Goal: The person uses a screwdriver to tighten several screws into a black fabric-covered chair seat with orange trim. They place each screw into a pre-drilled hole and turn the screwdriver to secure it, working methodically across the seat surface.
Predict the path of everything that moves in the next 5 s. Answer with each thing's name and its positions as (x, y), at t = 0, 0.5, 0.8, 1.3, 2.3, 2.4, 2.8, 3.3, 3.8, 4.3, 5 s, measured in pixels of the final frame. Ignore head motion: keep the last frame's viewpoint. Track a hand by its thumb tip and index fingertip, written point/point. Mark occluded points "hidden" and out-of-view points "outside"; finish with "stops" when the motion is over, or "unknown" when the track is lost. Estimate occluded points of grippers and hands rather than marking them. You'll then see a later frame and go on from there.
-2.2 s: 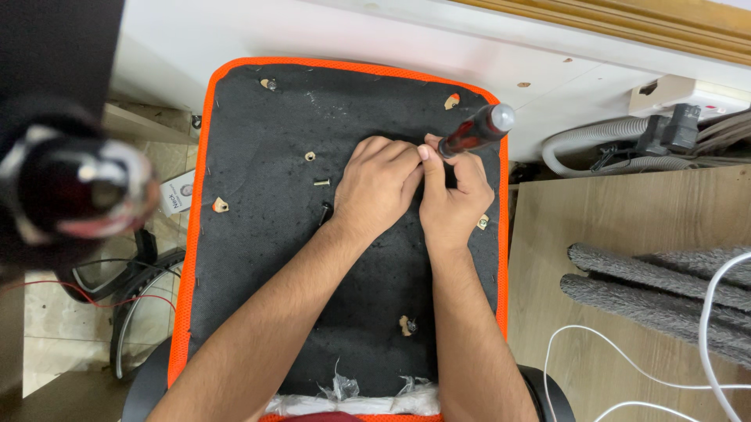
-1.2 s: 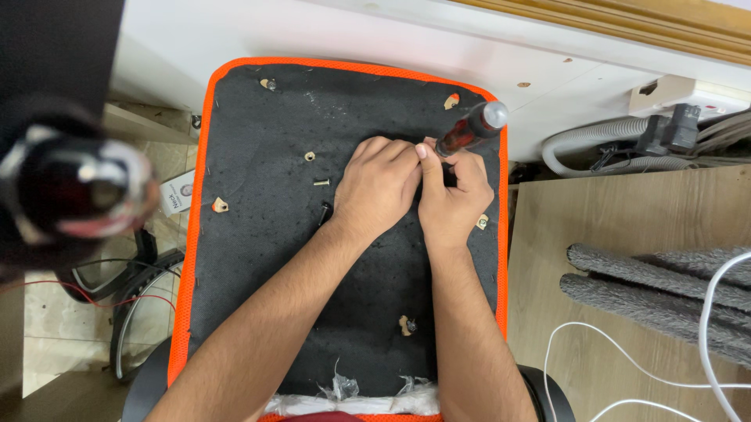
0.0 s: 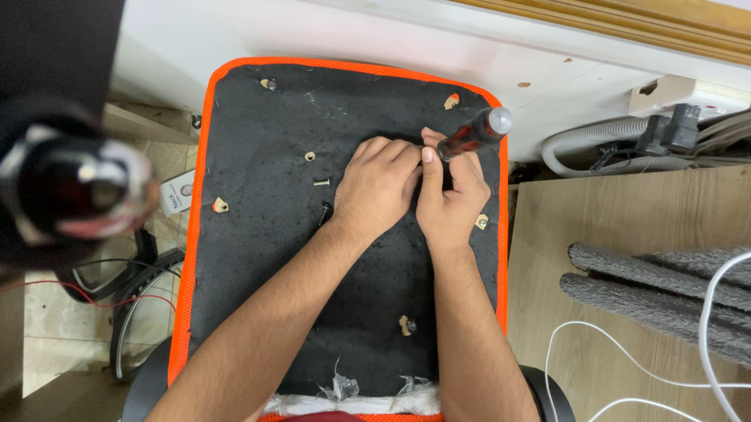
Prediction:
red and black screwdriver: (471, 135) (469, 123) (474, 130) (471, 123) (481, 122) (481, 127) (465, 131) (464, 140) (465, 139) (467, 137) (473, 132)
right hand: (426, 150)/(427, 143) (429, 150)/(427, 141) (428, 151)/(430, 146) (427, 149)/(431, 146) (430, 146)/(432, 145) (428, 147)/(433, 149) (423, 149)/(426, 144) (421, 154)/(430, 142) (434, 152)/(437, 135) (432, 153)/(444, 130) (433, 150)/(445, 139)

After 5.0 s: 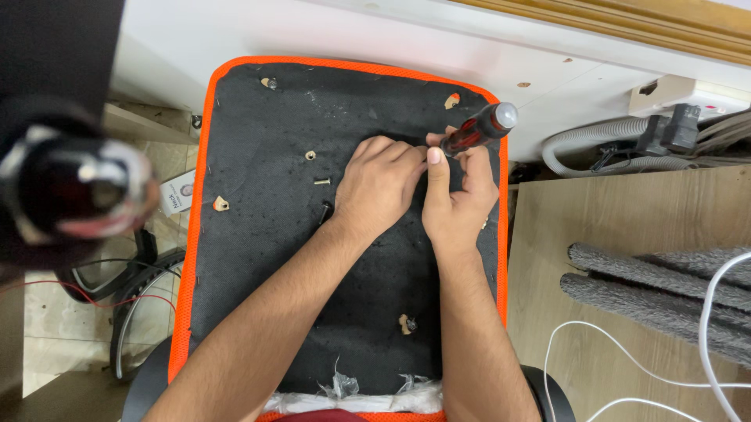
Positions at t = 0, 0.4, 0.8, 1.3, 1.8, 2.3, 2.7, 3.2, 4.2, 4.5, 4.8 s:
red and black screwdriver: (474, 131) (474, 127) (472, 128) (471, 135) (472, 127) (473, 129) (468, 128) (470, 131) (471, 133) (476, 134) (481, 158)
right hand: (434, 149)/(445, 139) (434, 148)/(454, 140) (435, 149)/(449, 140) (434, 149)/(445, 133) (437, 150)/(447, 135) (440, 151)/(451, 138) (439, 152)/(444, 140) (432, 151)/(447, 148) (432, 149)/(444, 145) (441, 152)/(446, 134) (446, 164)/(457, 141)

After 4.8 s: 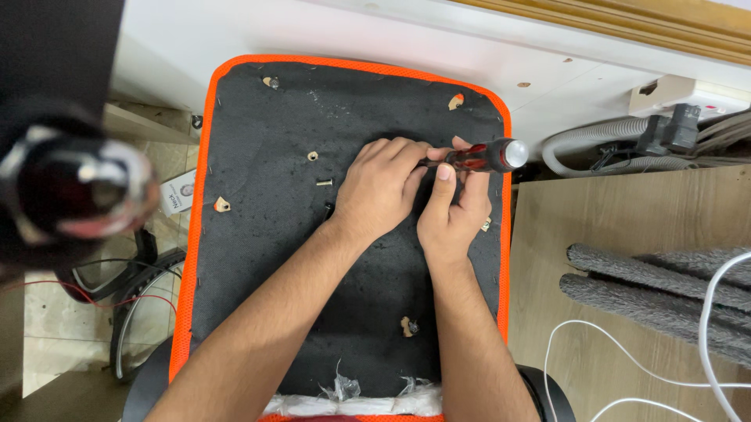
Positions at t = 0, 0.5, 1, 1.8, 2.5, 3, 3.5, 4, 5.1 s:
red and black screwdriver: (481, 157) (503, 153) (484, 171) (482, 182) (536, 201) (506, 197) (453, 158) (441, 162) (416, 187)
short silver screw: (324, 183) (324, 183) (324, 183) (324, 183) (324, 183) hidden hidden hidden (329, 161)
black chair seat with orange trim: (350, 229) (350, 229) (350, 229) (348, 231) (365, 235) stops
left hand: (421, 168)/(427, 150) (358, 179)/(359, 163) (332, 198)/(338, 176) (302, 183)/(308, 161) (326, 189)/(333, 168) (359, 210)/(365, 196) (344, 207)/(354, 189) (326, 179)/(327, 169) (330, 166)/(328, 160)
right hand: (446, 163)/(457, 141) (457, 161)/(472, 137) (436, 180)/(446, 156) (443, 178)/(462, 163) (498, 191)/(519, 180) (470, 191)/(491, 176) (410, 156)/(431, 138) (405, 162)/(419, 146) (372, 179)/(393, 160)

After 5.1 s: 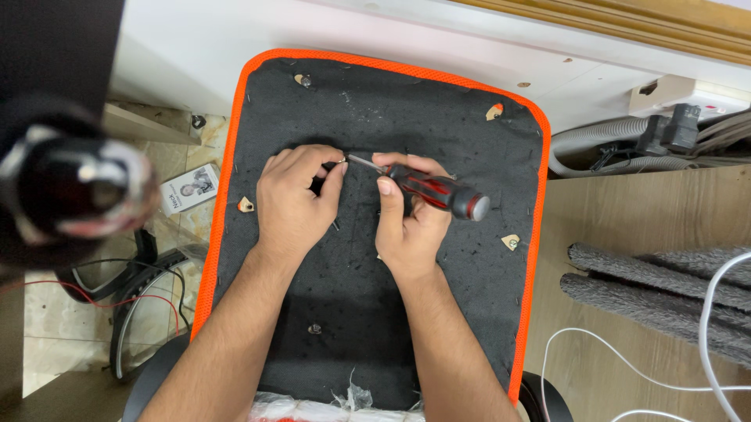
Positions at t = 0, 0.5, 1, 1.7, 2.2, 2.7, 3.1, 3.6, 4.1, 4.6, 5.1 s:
red and black screwdriver: (427, 188) (402, 180) (381, 165) (425, 165) (439, 166) (460, 162) (460, 163) (436, 183) (402, 195) (368, 148) (348, 136)
left hand: (340, 166)/(338, 160) (342, 165)/(341, 152) (344, 155)/(340, 145) (341, 165)/(347, 144) (350, 167)/(348, 146) (354, 156)/(348, 147) (343, 158)/(346, 149) (340, 163)/(340, 152) (339, 166)/(340, 151) (337, 164)/(340, 157) (339, 161)/(337, 159)
right hand: (383, 179)/(405, 160) (356, 173)/(372, 156) (344, 156)/(361, 141) (382, 160)/(396, 146) (400, 158)/(411, 144) (425, 153)/(432, 142) (425, 155)/(432, 143) (390, 173)/(403, 153) (358, 180)/(366, 167) (328, 158)/(353, 152) (331, 158)/(339, 140)

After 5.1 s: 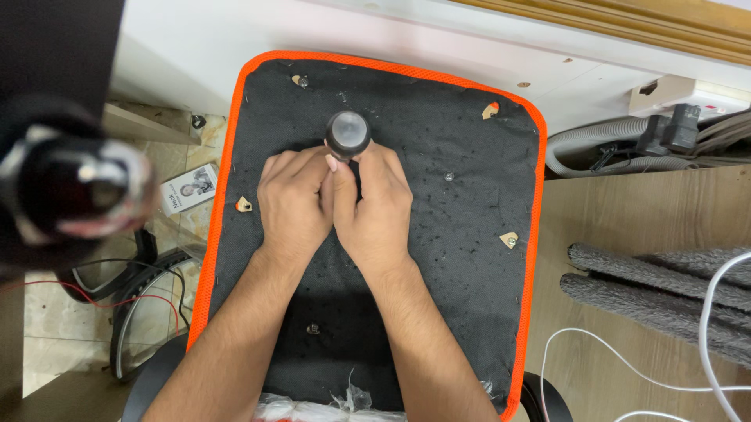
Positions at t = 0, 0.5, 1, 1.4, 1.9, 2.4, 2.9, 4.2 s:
red and black screwdriver: (347, 136) (367, 124) (323, 144) (358, 122) (349, 131) (355, 147) (383, 138) (367, 144)
right hand: (330, 158)/(338, 140) (333, 150)/(349, 159) (330, 156)/(329, 147) (331, 150)/(335, 145) (332, 153)/(334, 150) (327, 154)/(329, 143) (339, 148)/(335, 142) (338, 154)/(336, 146)

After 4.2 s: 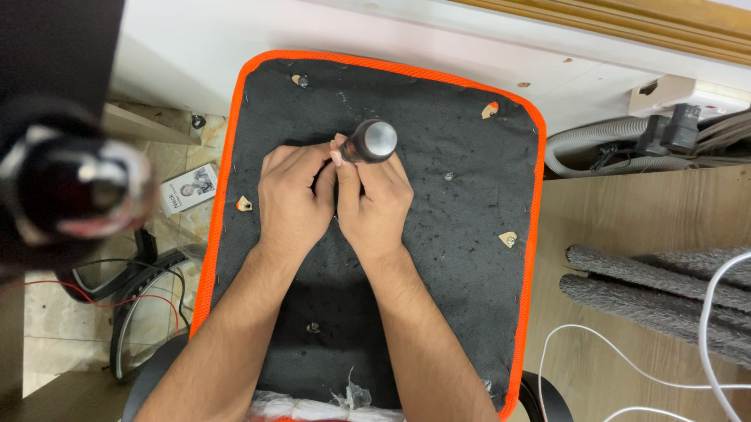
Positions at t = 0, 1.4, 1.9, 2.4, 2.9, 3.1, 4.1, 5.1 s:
red and black screwdriver: (367, 143) (385, 139) (368, 128) (383, 127) stops

